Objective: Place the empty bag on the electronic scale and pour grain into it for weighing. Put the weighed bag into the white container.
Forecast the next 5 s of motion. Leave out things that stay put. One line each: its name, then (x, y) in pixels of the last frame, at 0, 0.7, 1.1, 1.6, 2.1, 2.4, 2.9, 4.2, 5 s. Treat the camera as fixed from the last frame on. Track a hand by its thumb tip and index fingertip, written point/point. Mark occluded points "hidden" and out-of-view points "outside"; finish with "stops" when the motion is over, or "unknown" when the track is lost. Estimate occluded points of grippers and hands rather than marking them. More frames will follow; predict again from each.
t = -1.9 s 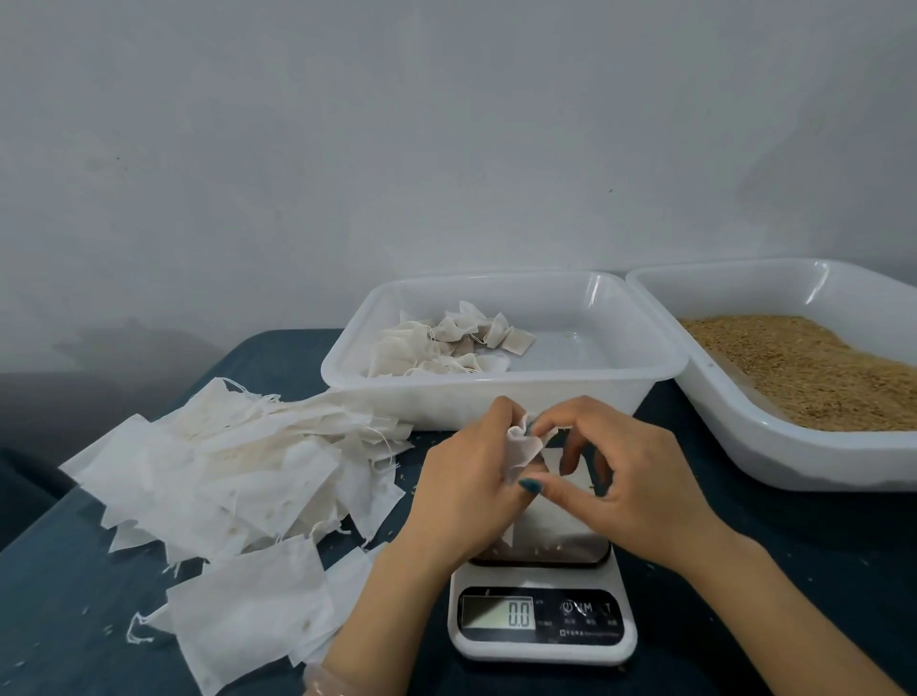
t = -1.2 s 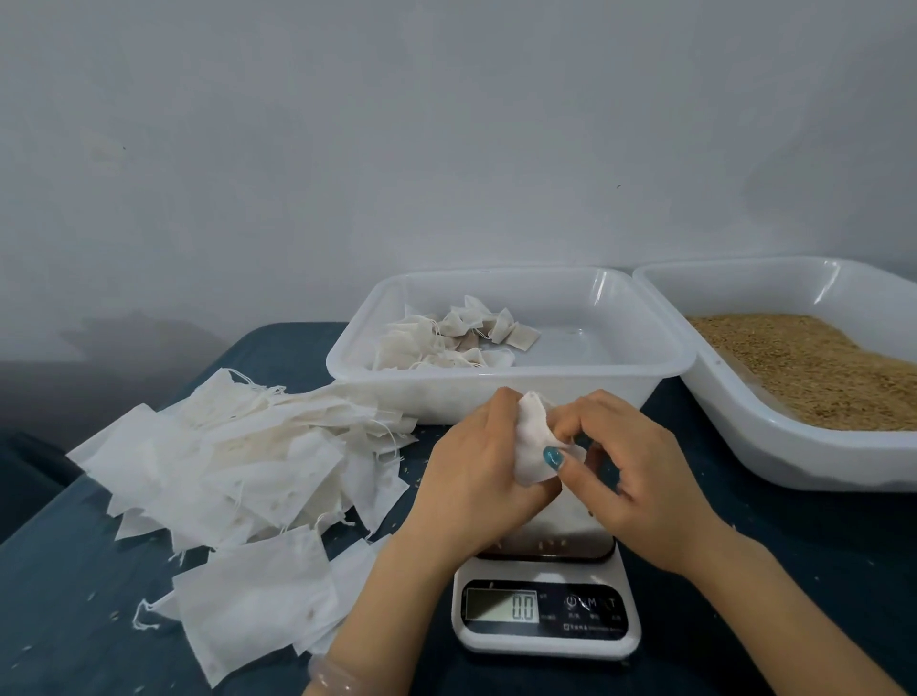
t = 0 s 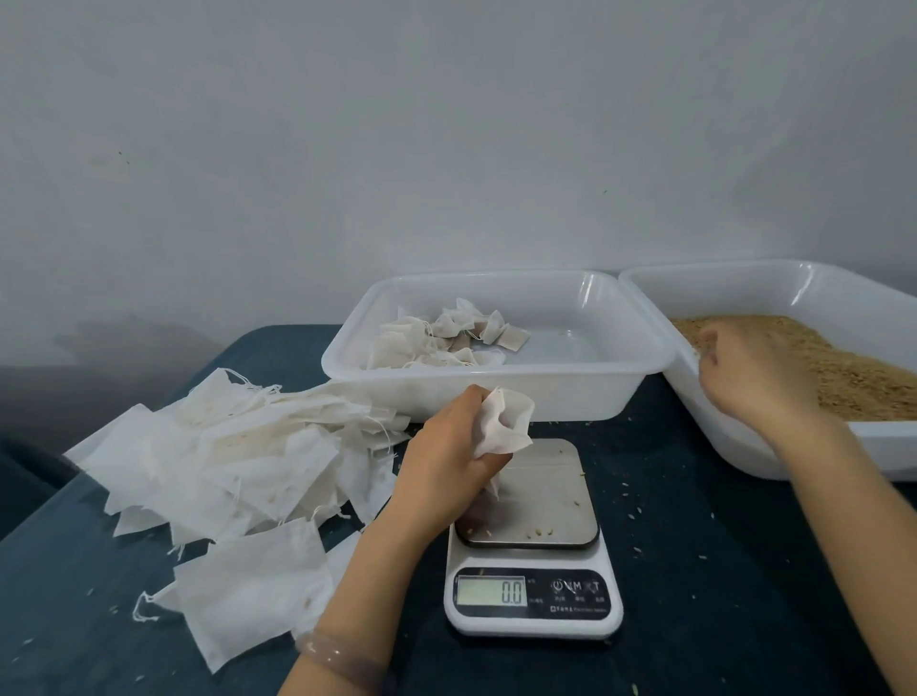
white drawstring filter bag: (502, 428) (494, 435) (492, 437) (492, 433) (492, 418) (475, 401) (464, 417) (488, 442) (476, 439)
clear plastic scoop: (725, 375) (726, 375) (787, 339) (728, 365) (713, 305) (631, 292) (553, 384) (550, 371) (553, 371)
left hand: (516, 439)/(492, 425) (502, 450)/(488, 434) (502, 450)/(491, 434) (507, 445)/(493, 432) (505, 429)/(505, 415) (486, 417)/(490, 398) (472, 432)/(470, 417) (518, 446)/(502, 422) (507, 436)/(497, 411)
right hand: (717, 354)/(710, 341) (727, 381)/(749, 400) (795, 387)/(820, 358) (738, 384)/(744, 402) (738, 331)/(740, 354) (692, 316)/(683, 325) (632, 361)/(607, 348) (631, 307)/(605, 289) (642, 321)/(614, 302)

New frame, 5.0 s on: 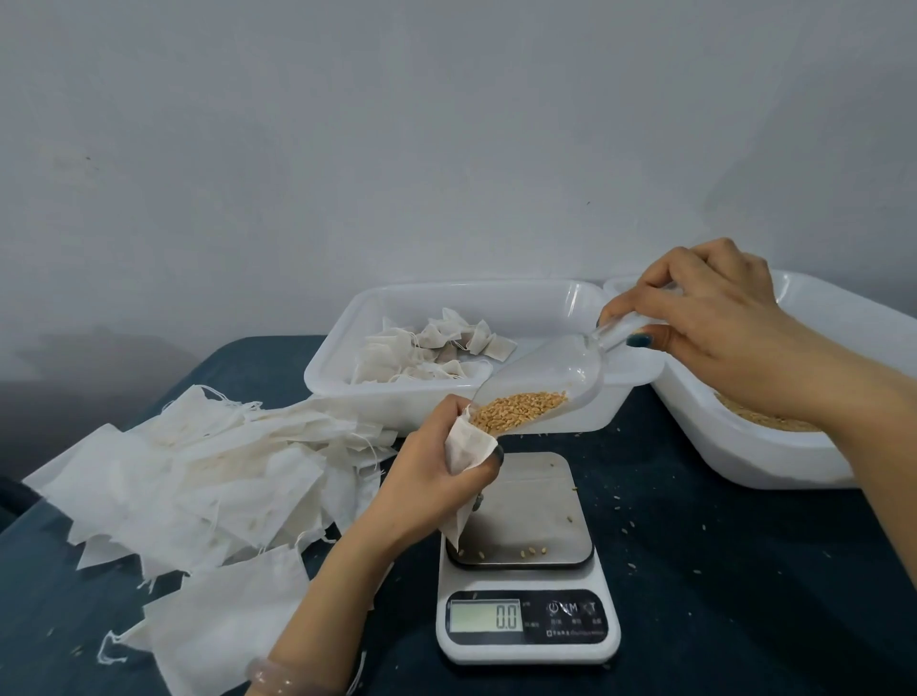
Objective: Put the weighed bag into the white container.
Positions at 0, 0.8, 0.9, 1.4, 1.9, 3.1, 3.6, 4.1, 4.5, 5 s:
white drawstring filter bag: (467, 456) (441, 439) (436, 440) (489, 437) (519, 468) (501, 477) (477, 492) (404, 424) (402, 349) (404, 357)
clear plastic scoop: (545, 385) (584, 344) (615, 319) (717, 385) stops
left hand: (499, 453)/(488, 427) (459, 408)/(459, 427) (450, 405)/(451, 422) (477, 406)/(481, 416) (499, 425)/(500, 438) (459, 424)/(453, 431) (454, 469)/(462, 465) (396, 384)/(407, 385) (394, 321)/(398, 320) (379, 340)/(370, 358)
right hand: (632, 334)/(604, 314) (664, 359)/(644, 340) (695, 348)/(683, 334) (747, 400)/(753, 411) (552, 398)/(551, 413) (568, 427)/(585, 464) (572, 426)/(589, 464) (568, 427)/(588, 465) (568, 428)/(582, 462) (566, 430)/(578, 462)

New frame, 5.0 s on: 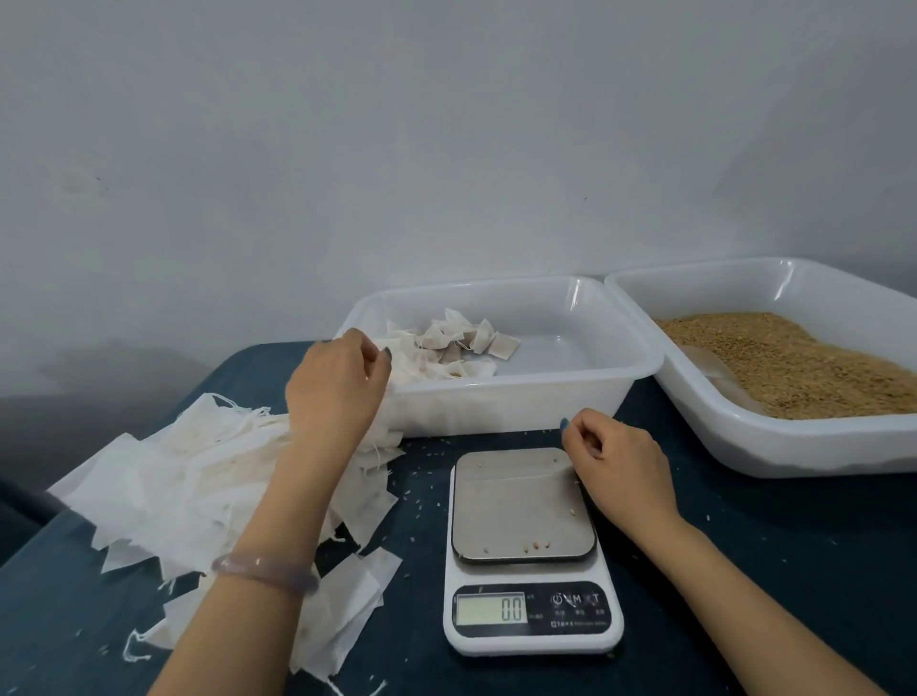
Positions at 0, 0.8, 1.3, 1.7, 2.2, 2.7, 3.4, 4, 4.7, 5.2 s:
white drawstring filter bag: hidden (281, 625) (386, 485) (368, 487) (367, 412) (492, 421) (495, 392) (504, 401) (511, 450) (504, 444)
white drawstring filter bag: (348, 603) (344, 599) (421, 470) (386, 485) (374, 492) stops
left hand: (381, 344)/(373, 361) (340, 551)/(351, 539) (405, 437)/(410, 436) (374, 441)/(354, 453) (316, 368)/(328, 394) (463, 397)/(485, 385) (498, 428)/(478, 357) (515, 433)/(489, 366) (554, 505)/(520, 380) (531, 476)/(516, 432)
right hand: (568, 425)/(580, 456) (563, 427)/(577, 458) (557, 427)/(569, 457) (537, 439)/(539, 465) (534, 440)/(540, 466) (530, 435)/(518, 470) (552, 408)/(530, 405) (539, 426)/(536, 409) (539, 437)/(518, 421) (552, 421)/(525, 425)

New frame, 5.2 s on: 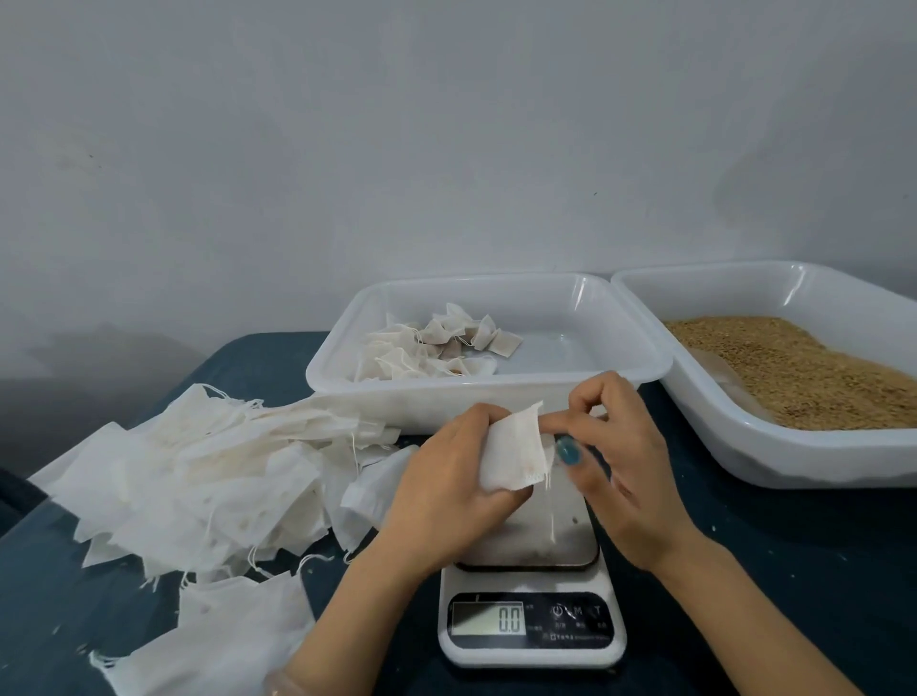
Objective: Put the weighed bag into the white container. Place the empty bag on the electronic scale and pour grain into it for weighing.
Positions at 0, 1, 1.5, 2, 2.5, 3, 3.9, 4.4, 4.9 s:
clear plastic scoop: (726, 382) (726, 382) (722, 375) (719, 371) (786, 362) (737, 364) (549, 375) (535, 394) (525, 399)
white drawstring filter bag: (512, 451) (501, 456) (495, 445) (494, 451) (483, 453) (484, 453) (440, 424) (458, 440) (461, 451)
left hand: (535, 481)/(519, 434) (538, 482)/(518, 453) (532, 465)/(504, 450) (531, 469)/(501, 452) (518, 471)/(490, 458) (518, 471)/(495, 456) (463, 438)/(445, 424) (489, 459)/(469, 422) (504, 463)/(481, 430)
right hand: (560, 425)/(530, 428) (530, 444)/(523, 445) (684, 355)/(680, 334) (727, 388)/(756, 413) (814, 394)/(799, 374) (736, 378)/(757, 404) (639, 376)/(613, 356) (626, 348)/(584, 338) (599, 342)/(567, 323)

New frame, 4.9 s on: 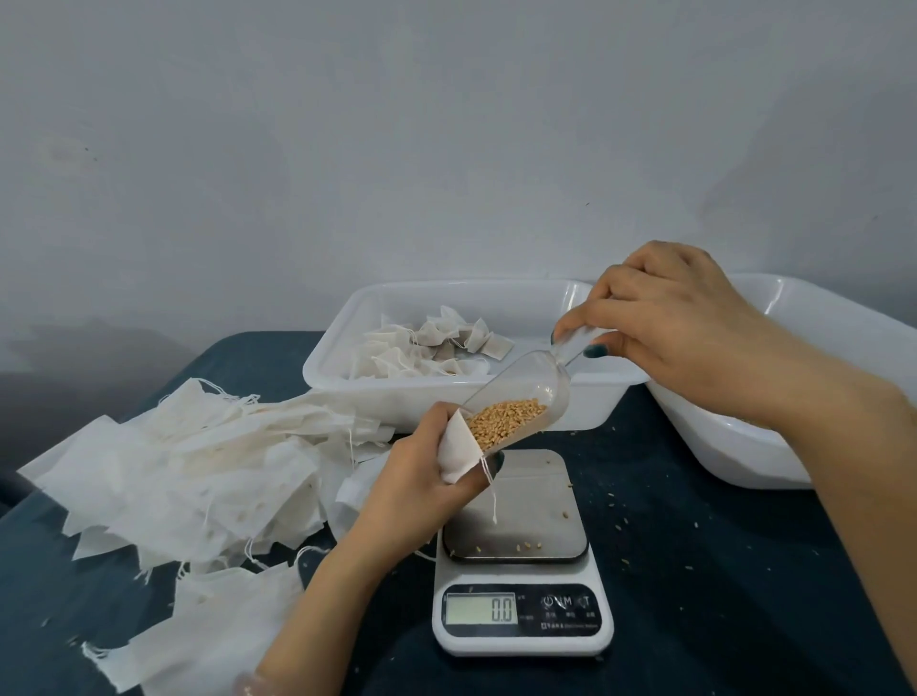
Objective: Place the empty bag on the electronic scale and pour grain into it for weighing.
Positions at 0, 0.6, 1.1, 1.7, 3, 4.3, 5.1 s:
clear plastic scoop: (520, 397) (517, 387) (524, 395) (685, 329) (708, 384) stops
white drawstring filter bag: (457, 448) (448, 444) (443, 434) (423, 419) (509, 478) (465, 516) (400, 335)
left hand: (498, 460)/(476, 427) (489, 448)/(476, 421) (483, 433)/(473, 421) (435, 399)/(472, 395) (460, 424)/(470, 415) (455, 481)/(440, 483) (379, 286)/(408, 255)
right hand: (592, 344)/(562, 325) (606, 332)/(573, 316) (624, 386)/(593, 368) (730, 349)/(726, 346) (591, 423)/(577, 415) (589, 428)/(574, 421) (585, 429)/(572, 424)

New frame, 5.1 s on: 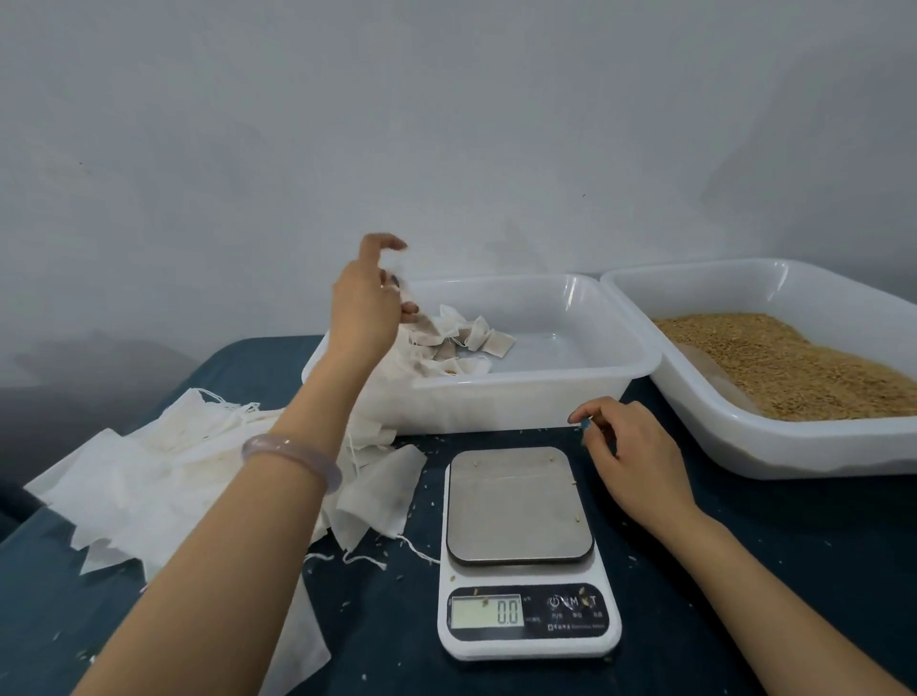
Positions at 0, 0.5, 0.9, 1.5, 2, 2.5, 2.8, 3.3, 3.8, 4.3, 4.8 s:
white drawstring filter bag: (397, 337) (417, 350) (426, 344) stops
white drawstring filter bag: (384, 491) (384, 491) (384, 491) (393, 487) (505, 420) (514, 412) (508, 419) (531, 407) stops
left hand: (374, 288)/(401, 255) (413, 351)/(416, 363) (444, 369)/(426, 382) (403, 466)/(413, 451) (468, 373)/(474, 406) (481, 413)/(479, 407) (479, 425)/(483, 414) (488, 422)/(506, 399) (497, 424)/(510, 407) (497, 423)/(511, 405) (493, 422)/(508, 395)
right hand: (588, 425)/(574, 420) (587, 425)/(571, 421) (584, 427)/(567, 423) (583, 429)/(568, 428) (560, 420)/(549, 427) (556, 415)/(553, 409) (526, 430)/(510, 432) (554, 410)/(538, 394) (553, 410)/(537, 399) stops

